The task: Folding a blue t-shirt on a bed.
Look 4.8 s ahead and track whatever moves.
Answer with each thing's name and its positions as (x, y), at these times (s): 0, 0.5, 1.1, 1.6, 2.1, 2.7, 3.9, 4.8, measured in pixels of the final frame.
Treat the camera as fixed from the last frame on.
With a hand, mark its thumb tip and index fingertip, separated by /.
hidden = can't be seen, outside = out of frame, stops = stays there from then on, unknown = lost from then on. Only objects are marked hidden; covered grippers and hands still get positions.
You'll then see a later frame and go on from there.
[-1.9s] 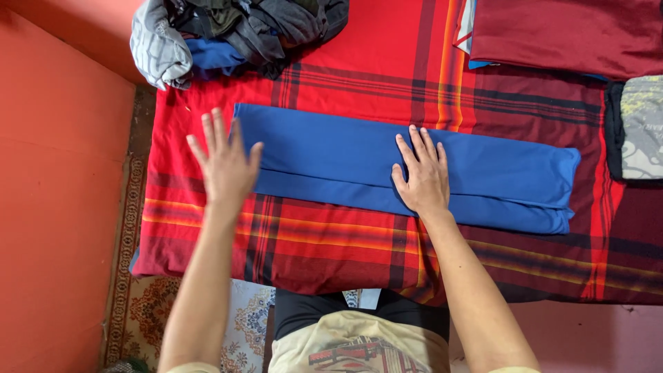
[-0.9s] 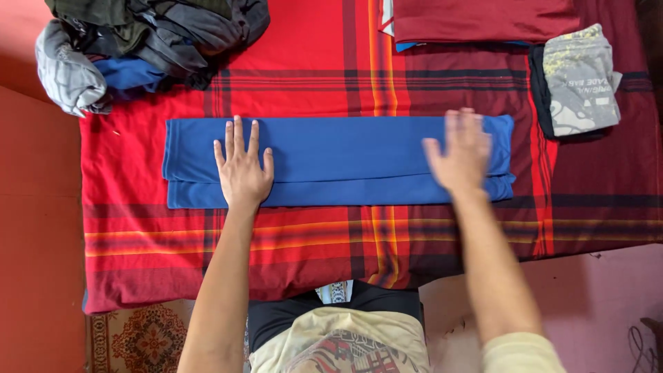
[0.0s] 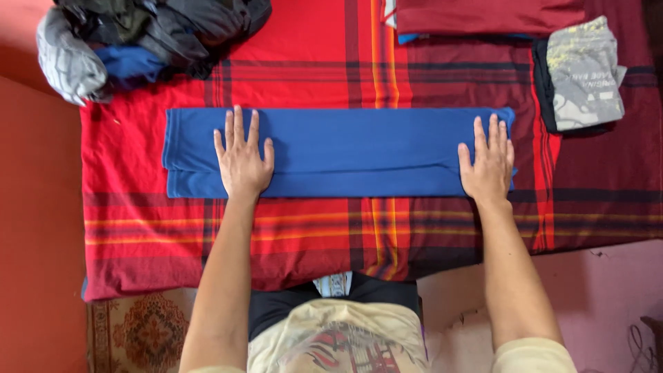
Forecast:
left hand: (268, 141)/(252, 112) (420, 166)/(416, 132) (245, 156)/(217, 127) (276, 136)/(253, 106) (191, 135)/(157, 113) (208, 142)/(186, 123) (284, 145)/(269, 118) (286, 145)/(270, 117)
right hand: (460, 147)/(479, 117) (462, 147)/(481, 119) (458, 145)/(474, 116) (344, 151)/(344, 118) (346, 151)/(346, 118) (347, 153)/(348, 119) (392, 167)/(412, 127) (476, 131)/(501, 102)

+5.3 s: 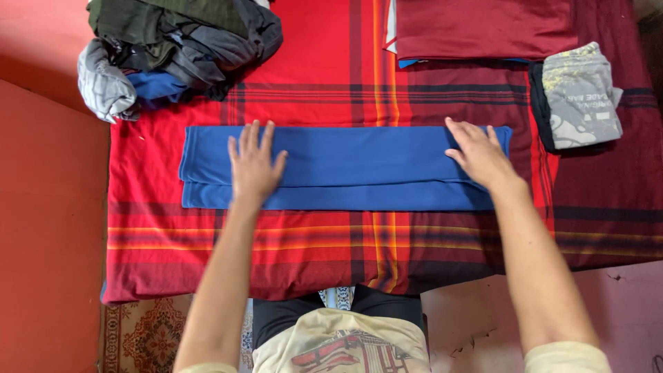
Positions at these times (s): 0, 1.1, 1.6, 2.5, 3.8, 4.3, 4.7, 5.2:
blue t-shirt: (347, 168) (350, 138) (350, 147) (348, 165) stops
left hand: (284, 153)/(268, 123) (204, 131)/(206, 114) (195, 172)/(204, 166) (199, 194)/(211, 174) (366, 170)/(365, 143) (339, 161)/(335, 134) stops
right hand: (447, 150)/(448, 118) (489, 134)/(488, 117) (490, 176)/(472, 164) (497, 199)/(475, 186) (482, 154)/(508, 133) (410, 162)/(427, 127) (442, 147)/(471, 117) (467, 144)/(493, 118)

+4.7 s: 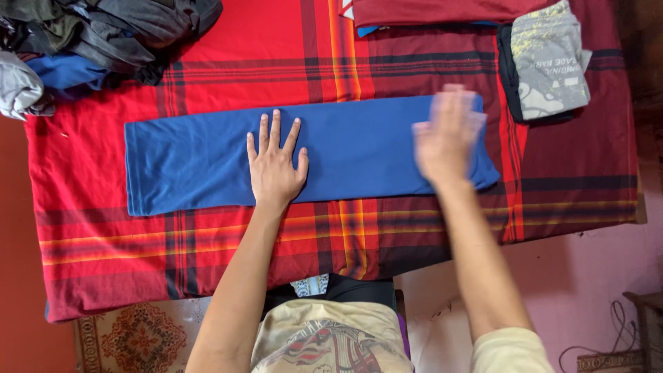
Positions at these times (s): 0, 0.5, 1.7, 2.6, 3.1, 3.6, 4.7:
left hand: (303, 150)/(297, 118) (303, 150)/(295, 119) (325, 157)/(305, 120) (239, 149)/(223, 119) (128, 154)/(98, 139) (127, 187)/(121, 197) (159, 176)/(145, 154)
right hand: (416, 125)/(445, 88) (443, 119)/(470, 88) (423, 135)/(435, 102) (302, 147)/(297, 117) (301, 148)/(297, 115) (304, 145)/(299, 114) (246, 178)/(238, 142)

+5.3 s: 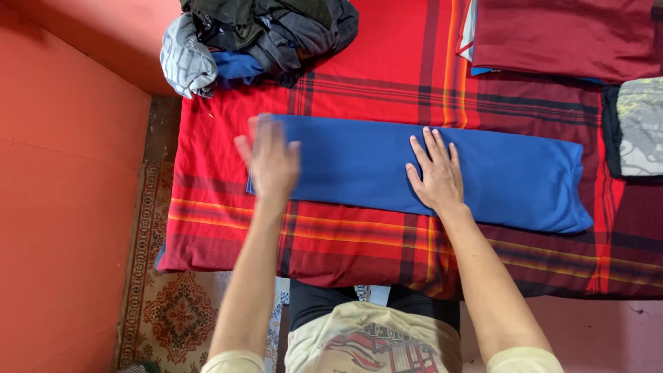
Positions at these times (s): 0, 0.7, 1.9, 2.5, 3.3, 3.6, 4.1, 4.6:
left hand: (295, 142)/(278, 121) (324, 133)/(302, 101) (282, 164)/(262, 136) (304, 155)/(287, 127) (347, 154)/(339, 127) (347, 153)/(339, 126) (347, 154)/(339, 126) (399, 157)/(394, 129)
right hand: (407, 166)/(413, 137) (409, 165)/(414, 136) (414, 167)/(415, 138) (413, 168)/(415, 139) (369, 153)/(379, 123) (431, 151)/(455, 122) (437, 164)/(460, 133) (424, 167)/(439, 139)

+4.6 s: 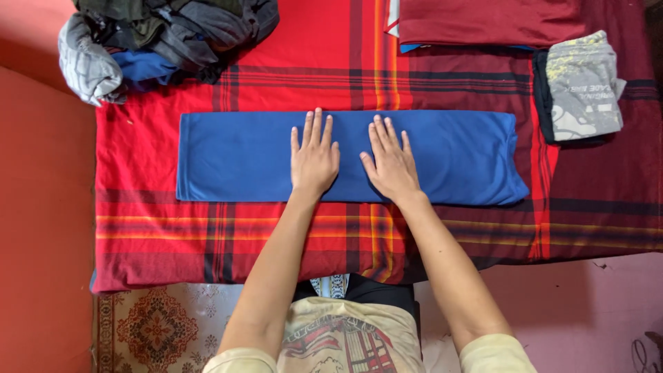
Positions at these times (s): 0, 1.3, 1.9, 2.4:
right hand: (364, 152)/(376, 121) (468, 128)/(502, 103) (470, 134)/(502, 111) (395, 169)/(420, 133)

